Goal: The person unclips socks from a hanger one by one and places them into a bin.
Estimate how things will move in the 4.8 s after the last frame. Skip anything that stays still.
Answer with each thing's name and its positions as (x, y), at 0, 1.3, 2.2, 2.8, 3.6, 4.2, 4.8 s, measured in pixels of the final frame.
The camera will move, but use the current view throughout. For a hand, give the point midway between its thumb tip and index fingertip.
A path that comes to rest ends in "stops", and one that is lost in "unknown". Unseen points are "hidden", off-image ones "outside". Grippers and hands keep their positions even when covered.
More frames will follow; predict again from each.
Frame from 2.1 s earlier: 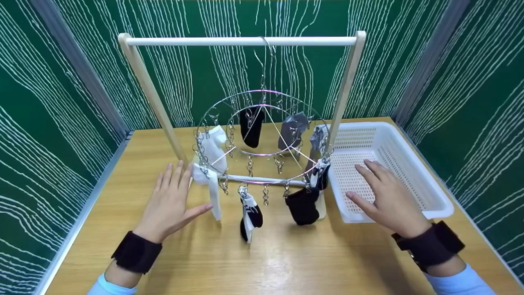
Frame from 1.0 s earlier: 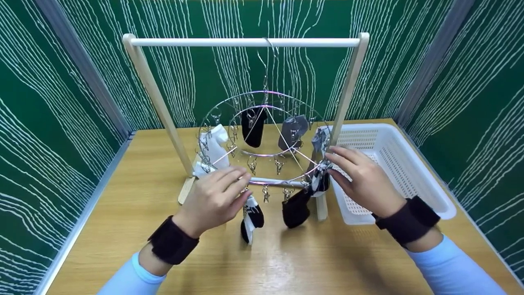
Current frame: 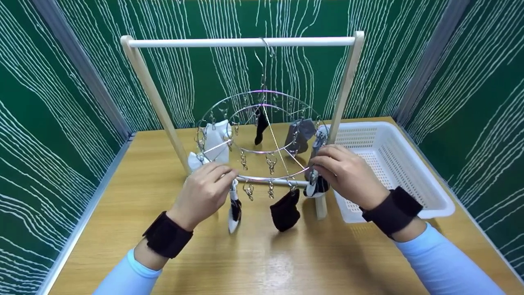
plain black sock: (285, 211) (272, 209) (274, 210) (274, 210) (274, 210) (278, 211) (278, 213)
black sock with white pinstripes: (317, 186) (306, 192) (312, 187) stops
left hand: (246, 173) (279, 191) (287, 185) (287, 188) stops
right hand: (323, 163) (309, 166) (308, 167) (309, 168) (305, 200) (291, 207) (290, 209)

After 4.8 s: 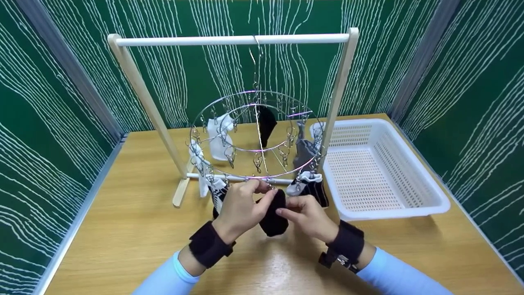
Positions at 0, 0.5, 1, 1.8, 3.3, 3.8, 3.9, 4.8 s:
plain black sock: (274, 214) (275, 215) (280, 218) (297, 218) (352, 154) (350, 153) (348, 154) (348, 176)
right hand: (287, 209) (287, 214) (294, 219) (318, 224) (369, 151) (364, 149) (361, 149) (361, 164)

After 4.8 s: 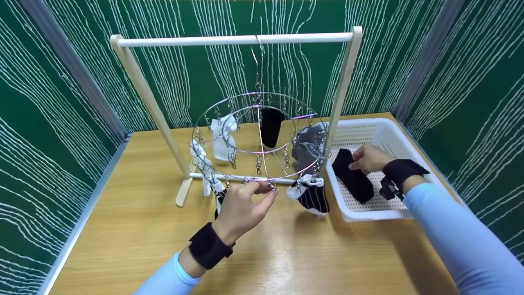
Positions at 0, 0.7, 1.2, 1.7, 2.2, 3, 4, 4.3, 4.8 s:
plain black sock: (352, 176) (357, 188) (359, 188) (356, 198) stops
black sock with white pinstripes: (311, 197) (311, 197) (311, 197) (311, 197) (311, 197) (311, 197) (311, 197) (311, 197) (302, 204)
left hand: (284, 190) (283, 190) (283, 190) (283, 189) (282, 189) (280, 189) (274, 190) (272, 190) (282, 177)
right hand: (365, 164) (370, 179) (372, 181) (372, 168) (363, 151) (350, 147) (326, 161) (326, 161) (320, 163)

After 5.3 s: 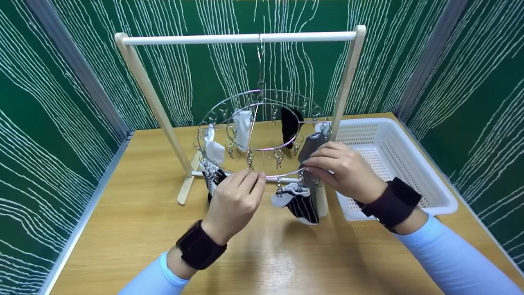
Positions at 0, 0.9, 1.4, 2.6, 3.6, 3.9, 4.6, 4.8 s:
black sock with white pinstripes: (300, 204) (270, 209) (270, 209) (277, 209) stops
left hand: (270, 174) (240, 166) (243, 167) (282, 184) (285, 186) stops
right hand: (316, 166) (316, 165) (314, 165) (314, 164) (318, 164) (321, 181) (301, 208) (296, 207)

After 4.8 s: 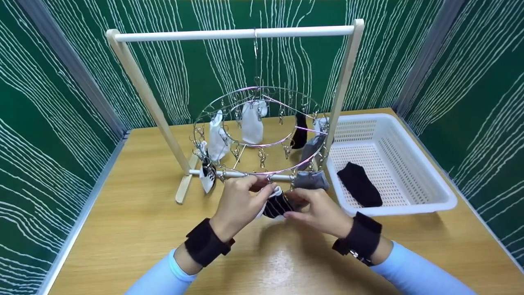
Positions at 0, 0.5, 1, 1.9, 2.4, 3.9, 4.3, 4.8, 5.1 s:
black sock with white pinstripes: (277, 205) (277, 210) (279, 215) (279, 220) (291, 218) (360, 167) (366, 157) (359, 157) (353, 171)
right hand: (294, 205) (284, 213) (286, 216) (292, 223) (307, 222) (375, 152) (380, 145) (387, 147) (377, 160)

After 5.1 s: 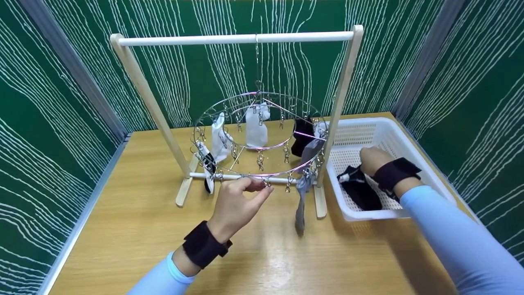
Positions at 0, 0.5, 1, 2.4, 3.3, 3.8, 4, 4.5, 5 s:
black sock with white pinstripes: (353, 175) (348, 179) (353, 187) (353, 187) (353, 187) (353, 187) (353, 187) (353, 187) hidden
left hand: (279, 186) (280, 185) (280, 185) (277, 185) (276, 190) (275, 185) (284, 175) (279, 170) (261, 169)
right hand: (376, 163) (365, 175) (366, 174) (337, 148) (323, 158) (323, 158) (322, 158) (318, 159) (308, 165)

